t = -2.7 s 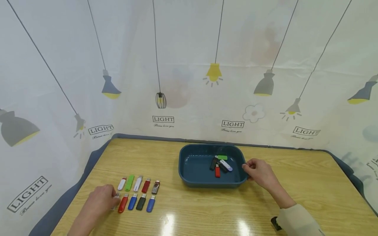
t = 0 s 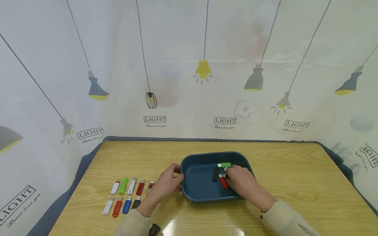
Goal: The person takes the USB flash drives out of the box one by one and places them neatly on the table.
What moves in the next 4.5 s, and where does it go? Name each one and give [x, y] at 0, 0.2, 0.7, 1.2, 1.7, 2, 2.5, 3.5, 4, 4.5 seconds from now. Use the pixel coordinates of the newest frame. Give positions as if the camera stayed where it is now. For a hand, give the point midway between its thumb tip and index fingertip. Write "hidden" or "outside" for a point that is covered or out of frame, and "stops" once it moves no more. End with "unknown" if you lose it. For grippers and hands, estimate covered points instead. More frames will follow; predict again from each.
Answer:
black USB drive with silver plug: hidden hidden hidden [230, 174] [250, 161] [262, 164] [266, 171] [266, 174] [267, 176] [268, 177]
right hand: [226, 177] [226, 177] [227, 176] [226, 173] [244, 162] [255, 164] [262, 173] [263, 174] [245, 155] [223, 164]

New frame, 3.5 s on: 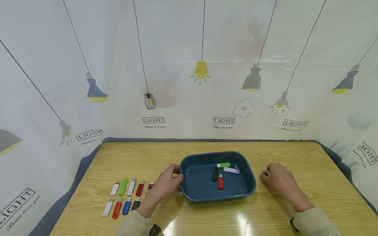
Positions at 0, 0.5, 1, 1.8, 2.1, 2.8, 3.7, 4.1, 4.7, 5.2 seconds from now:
white and purple USB drive: [232, 170] [232, 170] [232, 170] [226, 169] [226, 169] [226, 170] [233, 165] [249, 160] [271, 161] [275, 165]
right hand: [262, 173] [244, 154] [222, 164] [226, 169] [227, 169] [228, 167] [231, 165] [246, 161] [268, 162] [272, 166]

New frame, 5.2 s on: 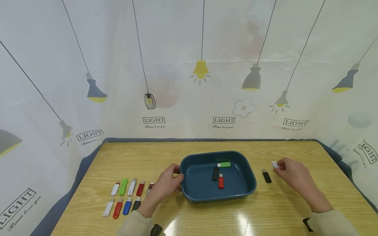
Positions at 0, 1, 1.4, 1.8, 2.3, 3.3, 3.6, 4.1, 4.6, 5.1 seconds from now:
white and purple USB drive: [275, 165] [274, 170] [275, 172] stops
red USB drive: [221, 182] [221, 182] [221, 182] [221, 182] [221, 178] [223, 175] [225, 173] [243, 158] [271, 154] [283, 163]
right hand: [273, 165] [271, 166] [244, 157] [223, 167] [221, 174] [224, 175] [224, 174] [238, 160] [265, 155] [277, 163]

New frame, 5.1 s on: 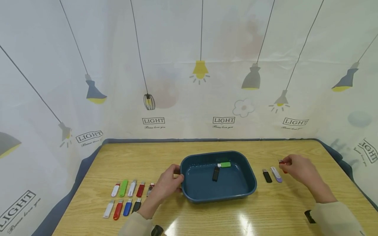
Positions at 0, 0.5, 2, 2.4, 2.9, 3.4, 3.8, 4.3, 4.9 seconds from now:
red USB drive: [283, 163] [286, 174] stops
green USB drive: [224, 165] [224, 165] [224, 165] [222, 165] [224, 170] [228, 167] [231, 164] [236, 160] [274, 159]
right hand: [278, 163] [279, 169] [221, 166] [219, 167] [222, 167] [223, 169] [223, 167] [231, 161] [265, 159]

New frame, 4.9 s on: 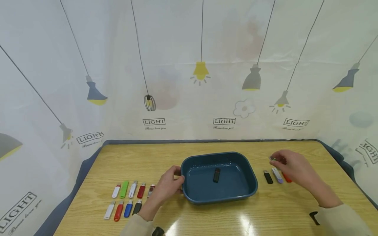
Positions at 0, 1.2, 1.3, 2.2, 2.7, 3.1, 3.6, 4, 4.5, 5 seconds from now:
green USB drive: [275, 159] [292, 169] [292, 169] [296, 174] stops
all-black USB drive: [217, 175] [217, 175] [217, 175] [217, 175] [217, 175] [218, 173] [221, 169] [223, 167] [236, 158] [267, 156]
right hand: [266, 160] [288, 171] [288, 171] [234, 158] [218, 169] [215, 172] [219, 171] [221, 168] [232, 157] [263, 154]

